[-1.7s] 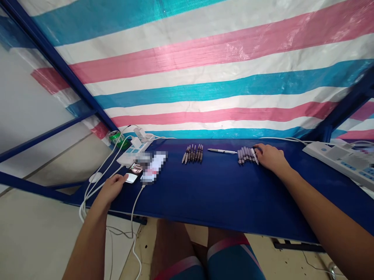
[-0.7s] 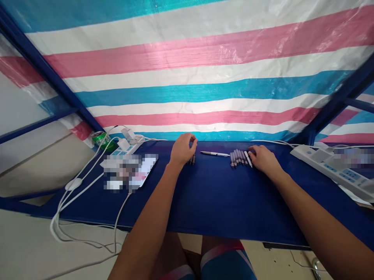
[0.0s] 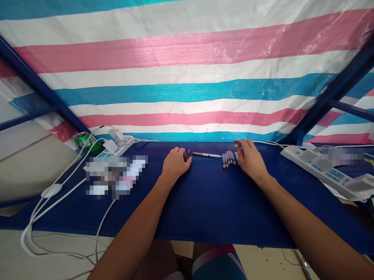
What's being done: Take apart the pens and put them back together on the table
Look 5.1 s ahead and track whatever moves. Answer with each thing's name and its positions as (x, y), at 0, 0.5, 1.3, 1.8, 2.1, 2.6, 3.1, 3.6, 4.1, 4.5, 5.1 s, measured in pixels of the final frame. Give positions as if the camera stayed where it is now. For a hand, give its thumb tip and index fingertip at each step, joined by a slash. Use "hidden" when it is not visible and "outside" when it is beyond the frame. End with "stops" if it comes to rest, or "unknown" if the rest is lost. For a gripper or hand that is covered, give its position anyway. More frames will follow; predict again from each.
white pen barrel: (238, 156) (230, 151) (222, 158) (218, 164) (218, 162) (220, 162) (220, 161) (226, 157) (226, 157) (225, 157) (217, 164)
pen front half with dark grip: (187, 154) (190, 149) (203, 157) (205, 163) (203, 162) (203, 160) (202, 162) (178, 150) (170, 153) hidden hidden
pen front half with grey grip: hidden hidden hidden hidden hidden hidden hidden hidden hidden (183, 149) (204, 165)
left hand: (190, 158)/(186, 159) (191, 153)/(190, 152) (204, 161)/(208, 159) (211, 166)/(213, 164) (212, 169)/(211, 155) (210, 162)/(210, 159) (206, 164)/(212, 162) (184, 151)/(181, 145) (171, 154)/(169, 154) (184, 146)/(188, 142) (208, 166)/(215, 169)
right hand: (238, 149)/(234, 142) (229, 154)/(223, 149) (223, 160)/(215, 157) (217, 166)/(213, 165) (216, 166)/(212, 164) (217, 164)/(214, 162) (219, 163)/(215, 161) (222, 157)/(221, 156) (221, 158)/(220, 156) (221, 159)/(218, 156) (216, 166)/(209, 164)

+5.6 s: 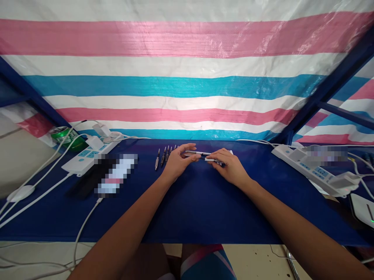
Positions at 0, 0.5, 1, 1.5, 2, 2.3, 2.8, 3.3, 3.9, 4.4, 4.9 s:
left hand: (200, 156)/(196, 146) (202, 156)/(199, 152) (202, 156)/(202, 154) (203, 158)/(202, 151) (204, 161)/(204, 153) (203, 160)/(203, 154) (204, 162)/(204, 156) (194, 155)/(193, 150) (196, 159)/(201, 155) (194, 158)/(197, 158) (195, 158)/(198, 156)

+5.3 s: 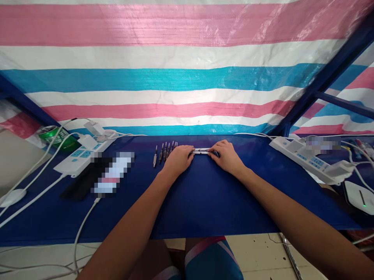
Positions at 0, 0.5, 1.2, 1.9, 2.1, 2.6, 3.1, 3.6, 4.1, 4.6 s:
pen front half with light grip: (155, 158) (155, 158) (155, 158) (155, 158) (155, 158) (153, 151) (187, 144) (198, 150) (196, 154) (198, 157)
white pen barrel: hidden hidden hidden hidden hidden (232, 149) (232, 140) (219, 150) (217, 154) (213, 158)
left hand: (193, 153)/(198, 152) (194, 154)/(199, 152) (194, 153)/(199, 151) (193, 150)/(197, 151) (192, 149)/(193, 142) (155, 154)/(150, 152) (185, 145)/(188, 144) (196, 151)/(200, 151) (204, 155)/(201, 147) (207, 160)/(203, 148)
right hand: (209, 154)/(208, 154) (210, 154)/(208, 151) (211, 154)/(210, 149) (212, 153)/(211, 150) (212, 153)/(211, 149) (232, 146)/(231, 143) (229, 142)/(229, 141) (215, 150)/(216, 146) (210, 158)/(210, 153) (210, 155)/(211, 158)

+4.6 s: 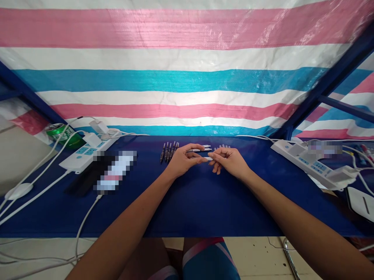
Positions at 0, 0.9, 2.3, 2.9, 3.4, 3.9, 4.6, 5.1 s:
pen front half with light grip: (199, 158) (199, 156) (195, 151) (192, 153) (191, 152) (190, 153) (190, 153) hidden
white pen barrel: (214, 159) (214, 156) (213, 152) (207, 152) stops
pen front half with black grip: (162, 154) (162, 154) (162, 154) hidden hidden (165, 147) (187, 147) (192, 153)
left hand: (207, 161)/(204, 149) (204, 155)/(205, 153) (197, 154)/(199, 150) (189, 154)/(192, 154) (189, 151)/(189, 149) (166, 150)/(163, 144) (189, 148)/(193, 145) (196, 154)/(201, 152)
right hand: (210, 156)/(211, 159) (212, 153)/(212, 156) (213, 155)/(212, 151) (210, 155)/(208, 155) (212, 153)/(210, 153) (223, 149)/(220, 150) (232, 151)/(231, 148) (217, 152)/(216, 149)

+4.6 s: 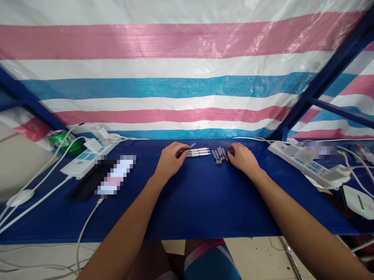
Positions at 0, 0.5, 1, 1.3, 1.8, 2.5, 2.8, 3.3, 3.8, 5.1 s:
pen front half with black grip: (185, 150) (190, 156) (194, 160) (195, 160) (196, 160) (196, 157) (195, 156) (195, 157) (196, 158) (187, 159)
grey pen barrel: (230, 150) (218, 154) (214, 160) (213, 160) (213, 160) (215, 155) (215, 154) (215, 155) (214, 155) (204, 156)
left hand: (187, 151)/(191, 148) (195, 157)/(199, 155) (202, 162)/(201, 154) (201, 158)/(199, 155) (203, 159)/(200, 154) (200, 157)/(201, 156) (202, 161)/(200, 150) (201, 160)/(202, 152) (199, 159)/(202, 155) (165, 154)/(162, 145)
right hand: (229, 153)/(229, 150) (215, 155)/(213, 151) (208, 162)/(208, 161) (207, 164)/(208, 162) (206, 165)/(207, 162) (210, 156)/(209, 156) (210, 156)/(209, 155) (209, 157)/(209, 156) (209, 158)/(208, 157) (222, 151)/(221, 149)

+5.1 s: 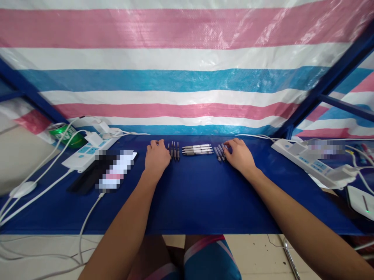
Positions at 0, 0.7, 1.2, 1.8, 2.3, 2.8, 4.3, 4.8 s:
pen front half with black grip: (165, 149) (180, 141) (192, 150) (194, 153) (198, 156) (199, 156) (197, 146) (198, 154)
grey pen barrel: (226, 149) (229, 149) (220, 147) (220, 149) (216, 156) (215, 154) (209, 158) (217, 153)
left hand: (166, 150)/(163, 141) (183, 143)/(186, 138) (197, 152)/(200, 149) (198, 154)/(201, 152) (205, 161)/(205, 153) (203, 156)/(204, 152) (201, 149)/(198, 143) (206, 159)/(205, 154)
right hand: (225, 148)/(224, 146) (225, 150)/(226, 149) (220, 149)/(215, 146) (218, 151)/(213, 148) (213, 159)/(207, 157) (214, 154)/(212, 159) (210, 156)/(207, 158) (211, 157)/(206, 152)

